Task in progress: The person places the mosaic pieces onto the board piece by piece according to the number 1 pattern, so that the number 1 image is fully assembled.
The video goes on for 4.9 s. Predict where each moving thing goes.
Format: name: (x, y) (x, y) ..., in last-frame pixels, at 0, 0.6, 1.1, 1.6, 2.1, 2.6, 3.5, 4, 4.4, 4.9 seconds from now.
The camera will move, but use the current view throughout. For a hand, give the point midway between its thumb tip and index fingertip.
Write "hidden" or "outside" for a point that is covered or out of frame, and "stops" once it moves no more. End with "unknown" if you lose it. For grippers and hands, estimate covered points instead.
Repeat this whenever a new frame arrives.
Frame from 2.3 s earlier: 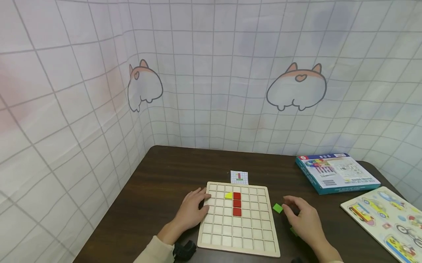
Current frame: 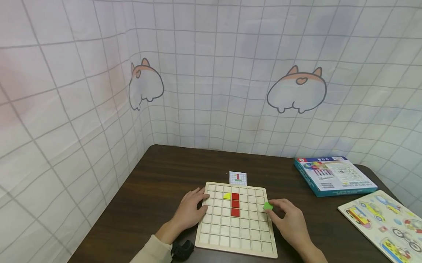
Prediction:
green square mosaic tile: (268, 207) (244, 216) (237, 220) (229, 221) (228, 220) stops
right hand: (264, 204) (241, 214) (233, 217) (227, 218) (226, 218) (226, 218) (227, 217) (229, 214) (249, 205) (279, 198)

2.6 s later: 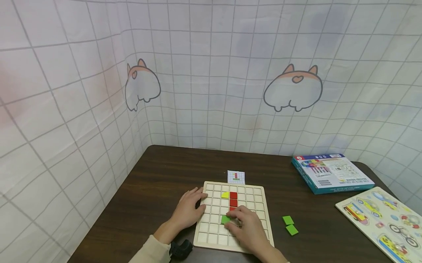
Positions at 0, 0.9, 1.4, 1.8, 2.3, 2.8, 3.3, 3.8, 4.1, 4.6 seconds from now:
right hand: (224, 217) (225, 216) (227, 213) (247, 204) (277, 196) (290, 205) (289, 216) (285, 216) (283, 212) (282, 212)

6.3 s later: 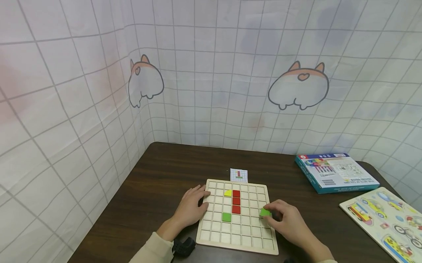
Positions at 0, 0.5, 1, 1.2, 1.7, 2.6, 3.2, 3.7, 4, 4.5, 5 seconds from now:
green square mosaic tile: (265, 213) (258, 216) (252, 218) (248, 218) (239, 219) stops
right hand: (260, 210) (254, 214) (249, 215) (244, 215) (237, 218) (234, 216) (235, 216) (242, 213) (258, 206) (287, 204) (296, 219)

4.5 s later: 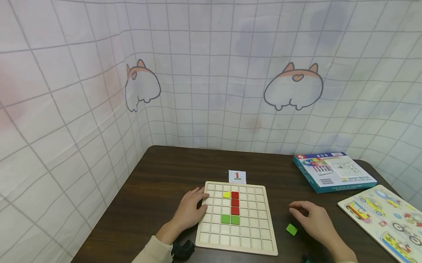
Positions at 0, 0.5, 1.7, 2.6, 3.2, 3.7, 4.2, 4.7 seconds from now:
green square mosaic tile: (291, 229) (291, 229) (283, 222) (270, 214) (259, 215) (250, 221) (245, 221) (245, 221)
right hand: (285, 205) (295, 219) (282, 220) (270, 213) (259, 214) (251, 219) (246, 220) (246, 219)

